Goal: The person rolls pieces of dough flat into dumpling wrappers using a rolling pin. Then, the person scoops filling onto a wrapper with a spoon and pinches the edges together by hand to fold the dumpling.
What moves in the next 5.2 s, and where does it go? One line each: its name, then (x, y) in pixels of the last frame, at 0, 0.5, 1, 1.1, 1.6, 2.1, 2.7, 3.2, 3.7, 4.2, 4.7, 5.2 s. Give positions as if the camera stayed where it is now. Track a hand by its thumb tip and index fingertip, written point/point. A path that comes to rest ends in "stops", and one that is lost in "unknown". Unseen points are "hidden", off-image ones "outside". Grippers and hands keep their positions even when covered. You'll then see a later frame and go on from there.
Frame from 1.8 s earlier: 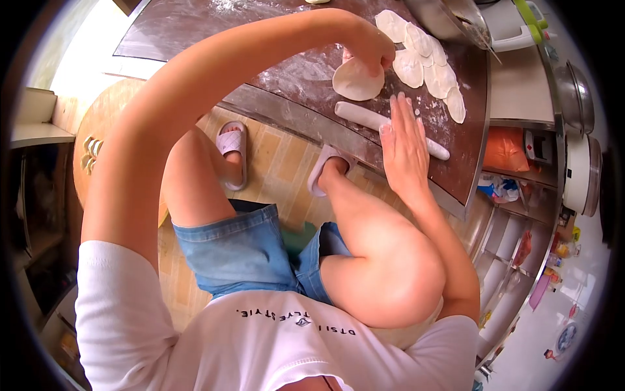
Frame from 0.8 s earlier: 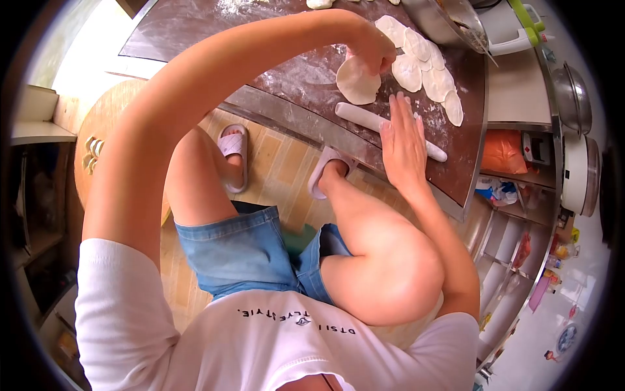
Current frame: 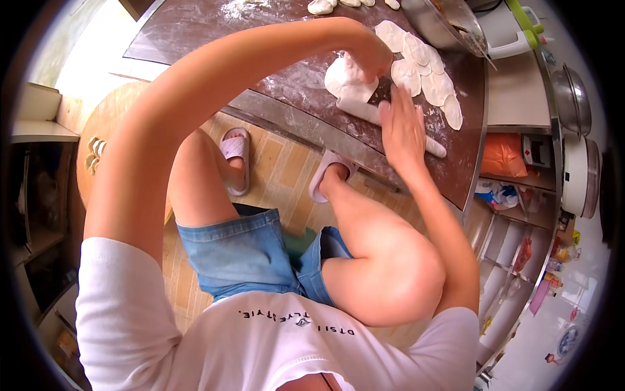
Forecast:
round dumpling wrapper: (350, 79) (351, 81) (355, 84) (356, 85) (353, 84) (356, 85) (352, 86) (371, 64) (322, 41) (242, 82) (187, 178) (141, 221)
white rolling pin: (391, 125) (388, 132) (388, 133) (388, 134) (388, 134) (388, 138) (390, 138) (478, 115) (477, 107) stops
steel bowl of filling: (445, 22) (445, 22) (445, 22) (445, 22) (445, 22) (445, 22) (445, 22) (445, 22) (445, 22) (448, 14) outside (203, 50)
metal spoon: (478, 46) (478, 46) (478, 46) (478, 46) (478, 46) (478, 46) (478, 46) (478, 46) (478, 46) (474, 42) (428, 34) (302, 69)
left hand: (363, 80)/(366, 77) (366, 80)/(363, 73) (364, 80)/(368, 76) (364, 80)/(369, 79) (367, 79)/(365, 74) (364, 77)/(367, 72) (361, 83)/(366, 73) (374, 47)/(371, 47) (305, 25)/(315, 22) (213, 72)/(225, 42) (153, 182)/(165, 136) (117, 228)/(120, 186)
right hand: (381, 106)/(398, 88) (379, 125)/(393, 102) (378, 127)/(393, 104) (380, 125)/(395, 102) (379, 125)/(393, 104) (374, 135)/(391, 109) (374, 144)/(392, 113) (474, 128)/(481, 126) (502, 62)/(489, 69) (482, 43)/(476, 44) (453, 33)/(432, 25) (335, 34)/(319, 35)

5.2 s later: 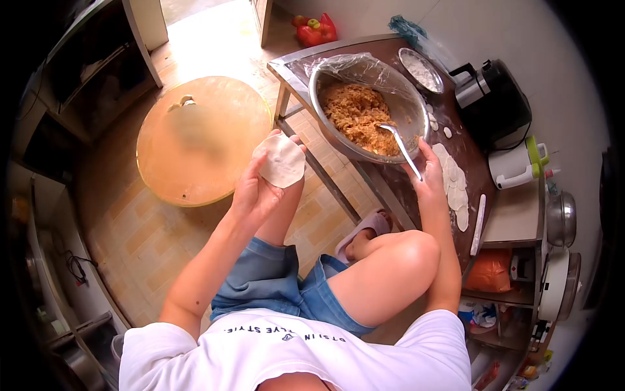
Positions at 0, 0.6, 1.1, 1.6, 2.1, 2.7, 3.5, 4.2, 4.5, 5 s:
round dumpling wrapper: (280, 161) (330, 158) (332, 155) (342, 169) (344, 175) (404, 163) (396, 158) (399, 168) stops
steel bowl of filling: (369, 109) (387, 149) stops
metal spoon: (401, 148) (423, 184) (427, 152) (391, 172) (402, 173) (433, 162) (445, 164) (432, 173) (423, 178) (437, 174)
left hand: (265, 149)/(279, 133) (322, 143)/(340, 139) (322, 140)/(332, 136) (336, 151)/(341, 152) (336, 158)/(343, 157) (385, 135)/(413, 140) (379, 136)/(405, 140) (388, 133)/(412, 154) (379, 133)/(406, 151) (382, 140)/(405, 152)
right hand: (422, 138)/(412, 136) (448, 204)/(456, 187) (436, 157)/(435, 153) (403, 184)/(403, 174) (419, 171)/(412, 172) (461, 195)/(449, 177) (459, 220)/(457, 199) (474, 203)/(459, 189) (458, 224)/(455, 205) (482, 184)/(464, 180)

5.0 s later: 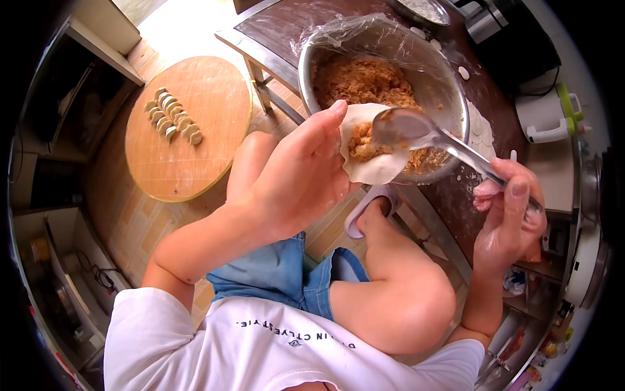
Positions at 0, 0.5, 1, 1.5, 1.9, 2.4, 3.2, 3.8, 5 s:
round dumpling wrapper: (374, 145) (321, 120) (323, 166) (339, 223) (340, 221) (351, 222) (340, 271) (355, 276) (371, 291)
metal spoon: (451, 147) (457, 142) (407, 178) (410, 250) (389, 253) (449, 230) (399, 179) stops
left hand: (338, 101)/(391, 114) (280, 108)/(327, 91) (273, 133)/(328, 136) (295, 196)/(359, 193) (313, 194)/(369, 190) (322, 196)/(371, 200) (304, 233)/(358, 251) (324, 278)/(370, 261) (364, 306)/(391, 264)
right hand: (529, 177)/(497, 159) (517, 165)/(491, 152) (402, 213)/(405, 168) (381, 373)/(412, 313) (368, 352)/(385, 311) (478, 300)/(464, 249) (352, 301)/(361, 298) (355, 291)/(352, 303) (363, 302)/(387, 301)

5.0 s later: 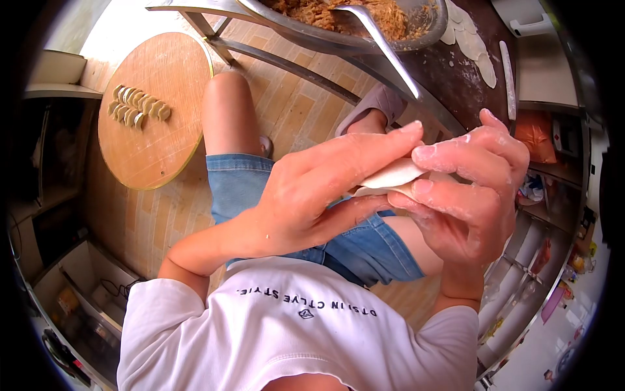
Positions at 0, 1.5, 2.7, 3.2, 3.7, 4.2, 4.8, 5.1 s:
round dumpling wrapper: (393, 178) (399, 194) (424, 211) (417, 216) (416, 216) (413, 194) (408, 170) (398, 178)
left hand: (389, 209)/(408, 129) (378, 209)/(383, 184) (423, 244)/(443, 187) (427, 249)/(433, 201) (427, 238)/(422, 212) (433, 218)/(436, 199) (398, 184)/(409, 185) (417, 190)/(428, 152)
right hand: (385, 198)/(421, 184) (367, 252)/(401, 105) (442, 267)/(430, 167) (451, 286)/(411, 152) (462, 275)/(400, 151) (457, 251)/(383, 175) (403, 203)/(402, 108) (415, 182)/(413, 140)

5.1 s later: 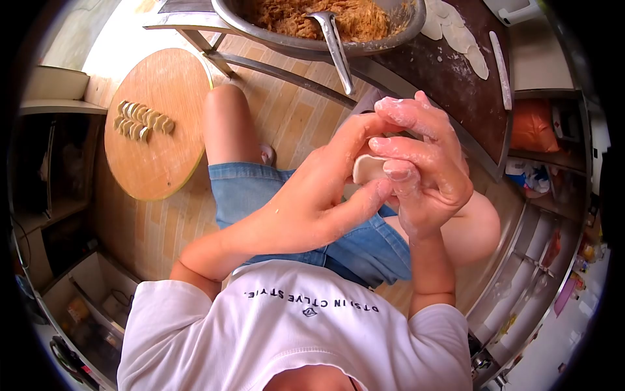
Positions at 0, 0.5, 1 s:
round dumpling wrapper: (371, 169) (315, 114) (243, 57)
left hand: (391, 180)/(403, 143) (398, 186)/(400, 169) (207, 25)/(282, 20)
right hand: (385, 171)/(381, 132) (417, 209)/(358, 130) (253, 123)/outside

